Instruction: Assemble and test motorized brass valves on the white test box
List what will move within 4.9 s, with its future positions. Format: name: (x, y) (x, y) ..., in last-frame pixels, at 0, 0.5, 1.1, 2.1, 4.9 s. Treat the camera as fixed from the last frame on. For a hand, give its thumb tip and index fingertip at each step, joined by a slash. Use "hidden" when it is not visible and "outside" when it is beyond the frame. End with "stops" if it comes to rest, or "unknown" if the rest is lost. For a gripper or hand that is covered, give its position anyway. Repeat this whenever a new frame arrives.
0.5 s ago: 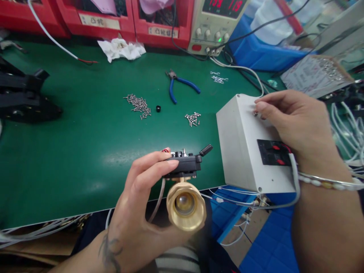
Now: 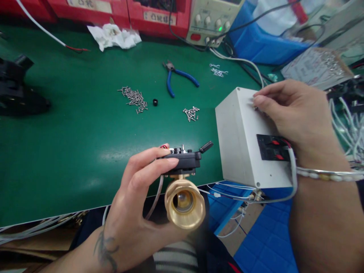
brass valve with black actuator fitted: (184, 188) (178, 181) (175, 173) (175, 172) hidden
white test lead with connector: (291, 196) (291, 196) (291, 196) (295, 189) hidden
left hand: (187, 207)/(180, 160) (179, 198)/(175, 154) (177, 191)/(176, 150) (181, 197)/(174, 151) (101, 199)/(105, 192)

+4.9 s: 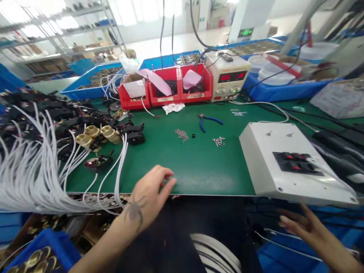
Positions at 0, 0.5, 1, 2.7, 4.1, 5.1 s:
black actuator with white cable: (135, 139) (135, 139) (146, 130) (172, 155) (174, 156) (174, 156)
white test lead with connector: hidden (326, 220) hidden hidden outside outside
left hand: (171, 179)/(171, 178) (126, 164)/(124, 167) (143, 116)/(147, 119) (213, 163)/(229, 172) (251, 196)/(257, 204) (256, 214)/(260, 227)

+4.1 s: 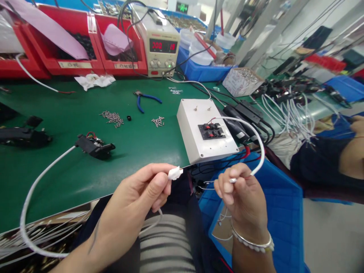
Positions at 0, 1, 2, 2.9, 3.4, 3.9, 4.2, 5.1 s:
black actuator with white cable: (95, 146) (95, 146) (95, 146) (95, 146) (95, 146) (95, 146) (95, 146) (146, 181)
white test lead with connector: (260, 140) (263, 141) (261, 142) (256, 144) (247, 146) (242, 144) (241, 147) (219, 143)
left hand: (172, 170)/(179, 175) (180, 185)/(184, 194) (179, 178)/(180, 192) (179, 179)/(179, 192) (172, 173)/(189, 171) (169, 171)/(184, 171) (167, 182)/(178, 174) (156, 196)/(124, 172)
right hand: (236, 177)/(229, 178) (187, 187)/(188, 175) (187, 183)/(188, 195) (181, 182)/(184, 194) (268, 88)/(260, 99) (194, 96)/(193, 107) (196, 90)/(196, 108) (153, 179)/(134, 168)

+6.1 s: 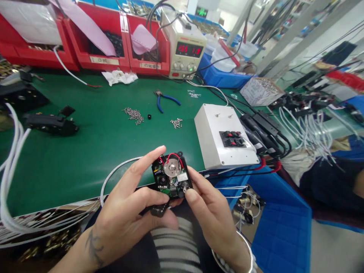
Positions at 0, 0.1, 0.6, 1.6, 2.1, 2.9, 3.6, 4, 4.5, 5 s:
black actuator with white cable: (172, 177) (172, 176) (165, 188) (158, 144) (158, 144) (158, 144) (148, 135) (154, 153) (162, 164) (160, 164)
brass valve body: hidden hidden outside outside (26, 124) (205, 168) (186, 193) (168, 199) (170, 197) (164, 198)
left hand: (174, 215)/(166, 204) (176, 228)/(170, 192) (166, 207)/(166, 167) outside unknown
right hand: (183, 189)/(178, 161) (180, 188)/(176, 160) (176, 206)/(173, 170) (168, 147)/(165, 147) (152, 187)/(151, 162) (201, 176)/(182, 161) (182, 210)/(171, 167) (167, 215)/(165, 175) (167, 216)/(163, 180) (168, 210)/(163, 177)

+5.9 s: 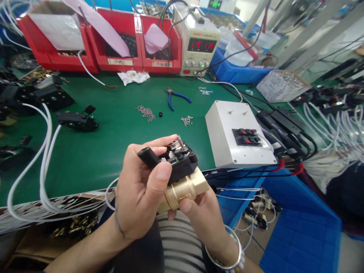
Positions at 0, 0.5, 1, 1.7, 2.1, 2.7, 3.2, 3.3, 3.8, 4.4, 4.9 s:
black actuator with white cable: (178, 161) (178, 152) (180, 150) (179, 143) (176, 141) (174, 141) stops
brass valve body: (183, 190) (184, 184) (188, 182) (186, 156) stops
left hand: (167, 156)/(165, 153) (166, 156)/(168, 140) (174, 201)/(172, 139) (185, 152)/(182, 141) (185, 153)/(182, 141) (184, 154)/(183, 142) (186, 156)/(182, 143) (186, 155)/(182, 143) (184, 155)/(182, 143) (185, 157)/(182, 144) (183, 154)/(181, 143)
right hand: (177, 203)/(174, 177) (186, 188)/(174, 180) (203, 187)/(174, 182) (202, 121)/(196, 120) (191, 123)/(187, 123) (185, 142)/(185, 145) (188, 141)/(187, 149) (188, 142)/(186, 149) (187, 141)/(186, 147) (189, 140)/(188, 148) (187, 144)/(186, 148)

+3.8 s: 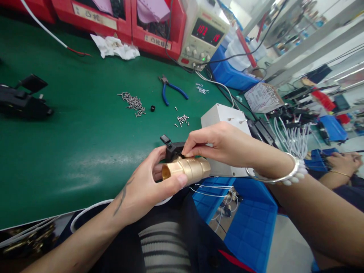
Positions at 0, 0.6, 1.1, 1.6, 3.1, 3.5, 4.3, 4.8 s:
left hand: (191, 172)/(181, 149) (189, 173)/(182, 151) (189, 171)/(180, 150) (194, 174)/(182, 150) (191, 173)/(177, 146) (191, 177)/(182, 150) (193, 179)/(184, 150) (189, 180)/(183, 151)
right hand: (190, 150)/(188, 157) (191, 149)/(189, 157) (189, 153)/(188, 159) (195, 146)/(194, 154) (176, 126)/(170, 126) (191, 151)/(191, 153) (189, 157)/(188, 161) (191, 157)/(188, 157)

